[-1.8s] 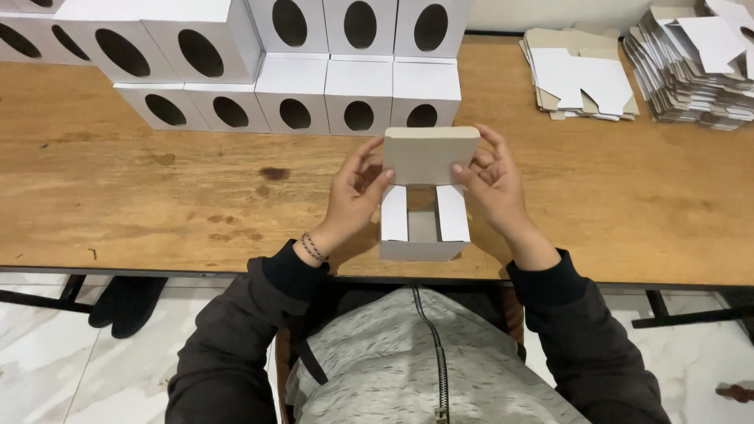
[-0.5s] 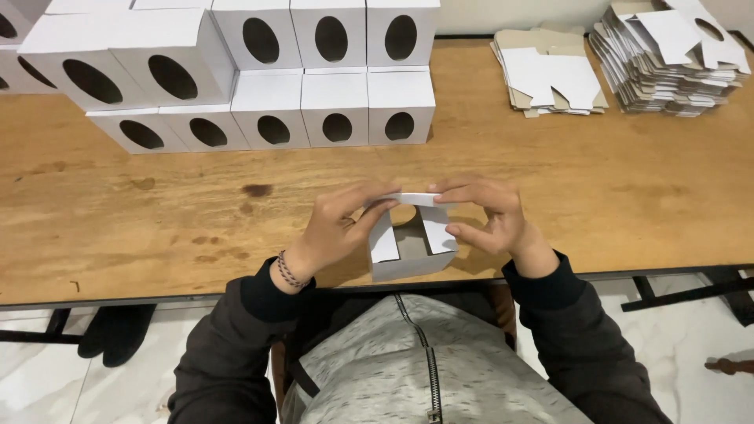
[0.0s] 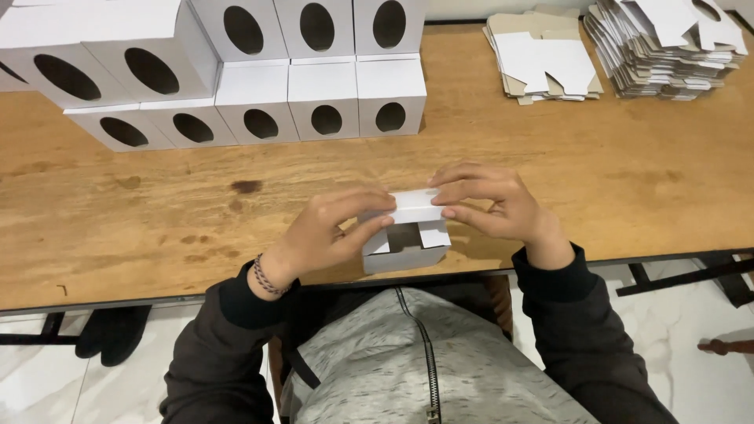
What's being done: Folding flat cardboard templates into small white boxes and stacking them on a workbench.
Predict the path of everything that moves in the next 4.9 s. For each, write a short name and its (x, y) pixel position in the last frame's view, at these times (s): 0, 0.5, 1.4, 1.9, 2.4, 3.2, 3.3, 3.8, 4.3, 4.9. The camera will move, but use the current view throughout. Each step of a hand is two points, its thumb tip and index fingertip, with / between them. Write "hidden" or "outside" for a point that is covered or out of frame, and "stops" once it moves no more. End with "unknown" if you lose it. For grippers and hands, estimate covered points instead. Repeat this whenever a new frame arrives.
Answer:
white cardboard box with oval window: (406, 230) (403, 229) (401, 228) (403, 225) (394, 216) (401, 234) (400, 232) (399, 227) (388, 214) (249, 50)
left hand: (390, 219)/(400, 209) (380, 250)/(381, 227) (382, 253)/(381, 248) (391, 261)/(387, 254) (347, 234)/(357, 231) (381, 271)/(407, 227) (382, 269)/(401, 219) (374, 269)/(395, 217) (359, 263)/(347, 205) (229, 90)/(216, 85)
right hand: (442, 205)/(436, 203) (434, 239)/(430, 228) (431, 252)/(433, 247) (405, 258)/(410, 246) (437, 258)/(423, 208) (408, 267)/(400, 225) (400, 264)/(390, 225) (415, 261)/(406, 223) (398, 257)/(421, 192) (281, 82)/(289, 54)

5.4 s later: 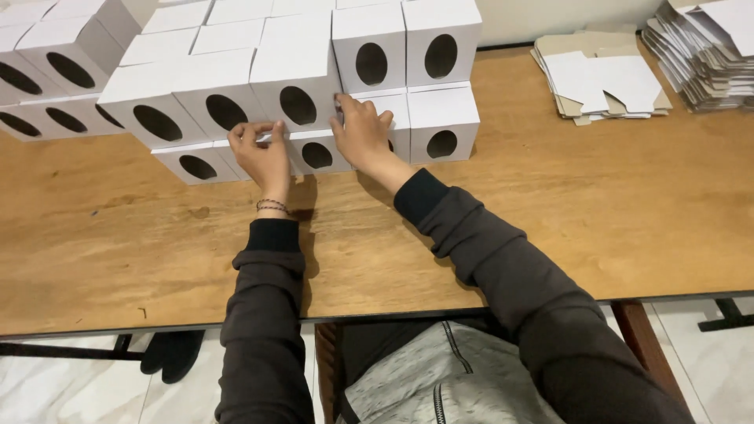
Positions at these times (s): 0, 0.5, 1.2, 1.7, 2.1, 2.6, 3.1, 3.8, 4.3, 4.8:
white cardboard box with oval window: (295, 80) (297, 97) stops
white cardboard box template: (601, 78) (601, 78) (653, 46) (615, 58) (654, 33) (599, 49) (472, 168) (452, 205) (447, 188) (480, 216)
left hand: (281, 125)/(273, 127) (362, 118)/(363, 134) (650, 81)/(610, 46) (611, 93)/(562, 54) (634, 81)/(602, 19) (542, 128)/(492, 40) (454, 207)/(462, 202) (390, 197)/(398, 233) (373, 183)/(375, 209) (457, 296)/(430, 187)
right hand: (334, 120)/(339, 98) (398, 92)/(405, 64) (653, 91)/(702, 49) (627, 87)/(672, 60) (721, 28)/(722, 23) (651, 96)/(623, 45) (490, 191)/(539, 131) (521, 167)/(504, 195) (503, 185)/(489, 215) (521, 251)/(478, 200)

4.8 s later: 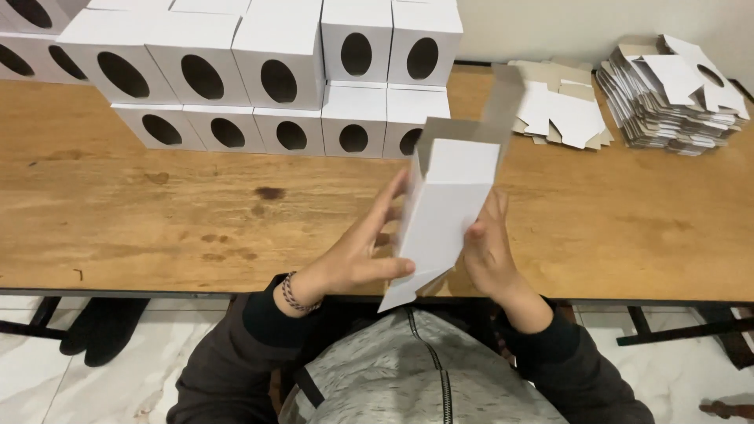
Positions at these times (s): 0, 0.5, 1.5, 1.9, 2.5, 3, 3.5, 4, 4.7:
white cardboard box template: (450, 200) (442, 187) (425, 225) (424, 246) (404, 240) (411, 222) (408, 218) (403, 212) (421, 265)
left hand: (421, 270)/(407, 169) (371, 185)/(385, 202) (448, 303)/(435, 186) (436, 290)/(433, 197) (423, 280)/(415, 177) (424, 270)/(421, 187) (420, 256)/(404, 179) (412, 265)/(415, 188) (409, 328)/(436, 240)
right hand: (484, 232)/(448, 188) (507, 187)/(491, 220) (460, 252)/(479, 209) (456, 257)/(459, 209) (464, 275)/(487, 200) (449, 257)/(497, 189) (437, 256)/(487, 233) (463, 235)/(503, 204) (465, 250)/(453, 250)

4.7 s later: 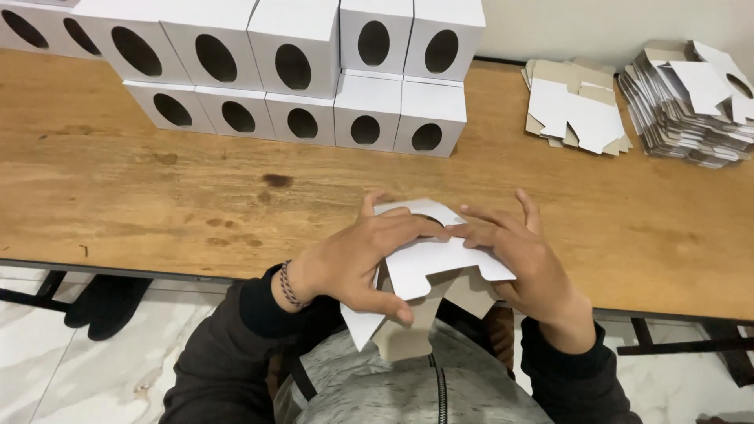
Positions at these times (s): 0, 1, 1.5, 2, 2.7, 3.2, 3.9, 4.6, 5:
white cardboard box template: (430, 261) (430, 194) (415, 205) (416, 211) (406, 208) (409, 206) (414, 207) (402, 203) (397, 205)
left hand: (415, 327)/(447, 237) (415, 234)/(421, 220) (400, 234)/(406, 231) (382, 222)/(376, 200) (385, 230)/(392, 221) (401, 229)/(402, 232) (374, 237)/(383, 241) (373, 234)/(376, 239) (394, 230)/(395, 233)
right hand: (475, 249)/(463, 248) (481, 210)/(464, 203) (455, 233)/(446, 227) (456, 221)/(468, 199) (428, 238)/(427, 219) (430, 230)/(424, 225) (431, 228)/(431, 230) (437, 215)/(440, 226) (439, 215)/(439, 227)

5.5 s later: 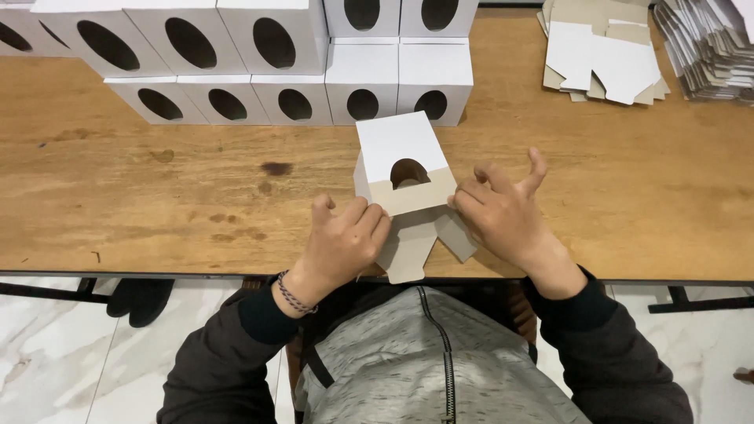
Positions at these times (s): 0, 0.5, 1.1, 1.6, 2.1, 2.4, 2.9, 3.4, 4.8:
white cardboard box template: (409, 192) (412, 192) (431, 188) (427, 196) (440, 193) (438, 194) (430, 195) (426, 191) (427, 200)
left hand: (377, 215)/(377, 221) (398, 223)/(395, 235) (388, 222)/(386, 234) (406, 224)/(412, 207) (417, 204)/(435, 198) (424, 205)/(438, 203) (415, 216)/(421, 212) (420, 208)/(411, 210) (422, 211)/(441, 206)
right hand: (453, 192)/(462, 203) (440, 206)/(442, 217) (480, 187)/(484, 178) (448, 206)/(437, 191) (456, 191)/(458, 172) (450, 190)/(452, 184) (449, 208)/(451, 211) (458, 199)/(481, 206) (466, 201)/(449, 195)

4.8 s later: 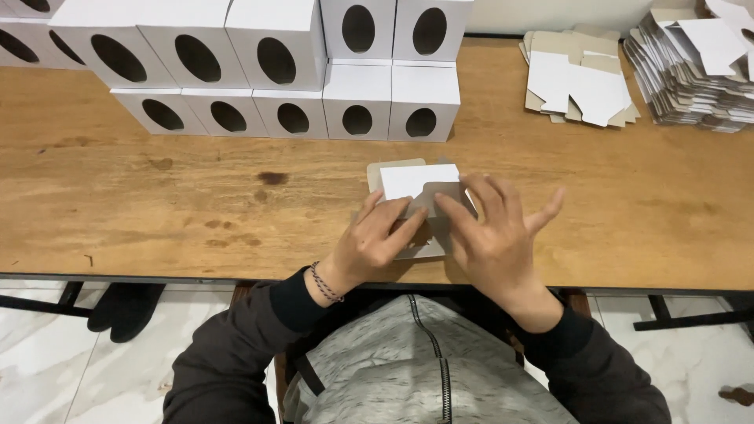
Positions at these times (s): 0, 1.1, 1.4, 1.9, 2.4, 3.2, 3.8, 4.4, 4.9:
white cardboard box template: (419, 206) (440, 199) (428, 209) (428, 209) (425, 186) (414, 215) (426, 213) (412, 212) (422, 203)
left hand: (414, 217)/(432, 212) (401, 218)/(397, 224) (413, 219)/(416, 213) (403, 214)/(412, 208) (375, 191)/(375, 195) (401, 214)/(408, 177) (416, 214)/(396, 169) (406, 209)/(396, 175) (405, 214)/(396, 171)
right hand: (456, 207)/(440, 202) (476, 202)/(501, 166) (450, 217)/(455, 197) (441, 208)/(439, 210) (444, 210)/(474, 172) (458, 200)/(505, 150) (464, 225)/(451, 226) (444, 222)/(449, 232) (457, 209)/(467, 184)

